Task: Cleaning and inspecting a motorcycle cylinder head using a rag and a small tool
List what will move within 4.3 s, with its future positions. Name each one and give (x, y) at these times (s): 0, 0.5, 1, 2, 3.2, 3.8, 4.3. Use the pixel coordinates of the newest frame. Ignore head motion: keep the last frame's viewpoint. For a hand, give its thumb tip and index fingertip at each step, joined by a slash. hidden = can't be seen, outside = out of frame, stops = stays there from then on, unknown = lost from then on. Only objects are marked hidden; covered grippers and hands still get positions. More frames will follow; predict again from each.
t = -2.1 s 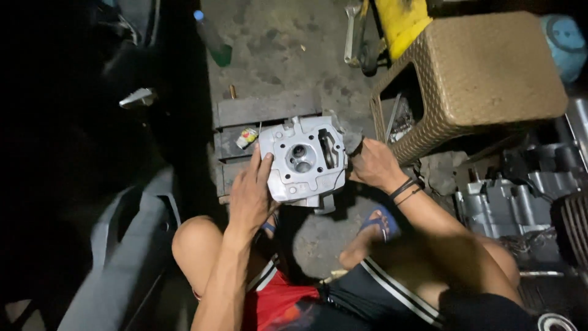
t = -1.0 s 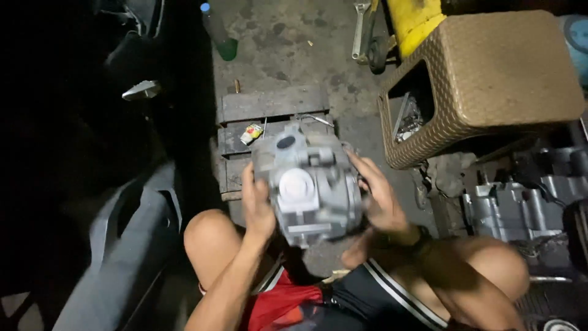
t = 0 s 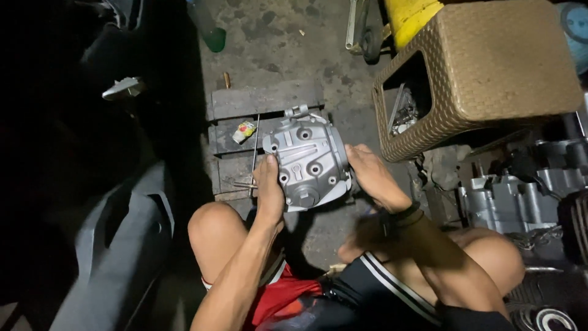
small metal wire brush: (318, 118) (318, 118) (318, 118) (318, 118) (318, 118) (320, 98) (254, 36)
left hand: (270, 154)/(269, 151) (264, 162)/(266, 150) (256, 157)/(259, 143) (326, 197)/(293, 152) (317, 196)/(289, 156) (319, 192)/(291, 150) (317, 188)/(292, 150)
right hand: (351, 146)/(338, 153) (348, 148)/(337, 159) (350, 149)/(344, 153) (354, 146)/(358, 145) (344, 125)/(343, 115) (332, 105)/(339, 93) (287, 42)/(292, 36)

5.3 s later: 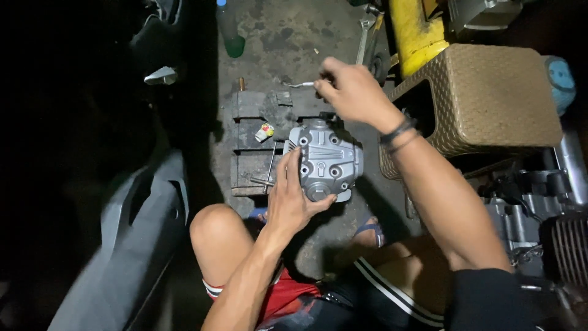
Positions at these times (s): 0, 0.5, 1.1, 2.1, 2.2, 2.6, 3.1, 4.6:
silver motorcycle cylinder head: (323, 161) (319, 158) (316, 157) (319, 153) stops
small metal wire brush: (305, 85) (363, 134) (353, 149) (372, 169) (372, 168) (362, 183) (350, 179) (346, 184)
left hand: (334, 198)/(297, 146) (334, 193)/(301, 150) (339, 197)/(303, 154) (312, 201)/(301, 155) (313, 195)/(299, 152) (315, 195)/(295, 148) (315, 188)/(295, 146) (305, 192)/(292, 152)
right hand: (320, 84)/(323, 81) (374, 140)/(377, 130) (358, 153)/(360, 144) (369, 166)/(369, 160) (373, 168)/(377, 161) (355, 182)/(357, 174) (343, 179)/(344, 171) (344, 177)/(356, 180)

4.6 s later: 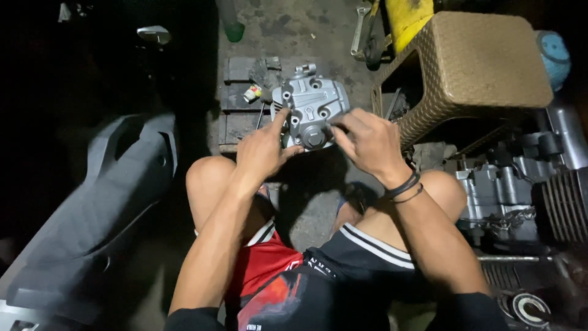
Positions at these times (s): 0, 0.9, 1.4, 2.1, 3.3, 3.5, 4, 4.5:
small metal wire brush: (333, 128) (335, 135) (353, 132) (358, 125) (312, 83) (319, 74) (326, 70) (338, 121)
left hand: (296, 152)/(285, 113) (296, 150)/(285, 111) (296, 150)/(286, 112) (299, 149)/(286, 113) (297, 147)/(288, 104) (296, 145)/(287, 102) (294, 148)/(277, 106) (291, 157)/(283, 129)
right hand: (332, 129)/(344, 133) (334, 142)/(345, 142) (353, 140)/(362, 137) (358, 128)/(368, 132) (311, 85)/(318, 84) (322, 76)/(329, 72) (326, 72)/(335, 68) (341, 120)/(344, 118)

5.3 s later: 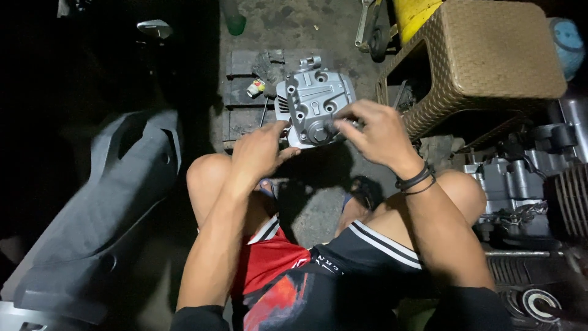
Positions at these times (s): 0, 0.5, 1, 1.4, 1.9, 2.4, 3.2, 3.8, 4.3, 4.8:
small metal wire brush: (339, 122) (336, 120) (350, 106) (341, 104) (329, 106) (328, 103) (327, 110) (327, 104) stops
left hand: (293, 151)/(286, 126) (294, 152)/(286, 128) (294, 151)/(285, 127) (296, 151)/(285, 126) (316, 139)/(292, 91) stops
right hand: (341, 120)/(340, 118) (335, 126)/(337, 123) (352, 110)/(355, 104) (343, 109)/(344, 102) (329, 110)/(338, 109) (330, 106)/(337, 106) (331, 110)/(335, 109) (327, 109)/(336, 107) (324, 106)/(333, 100) (325, 111)/(333, 105)

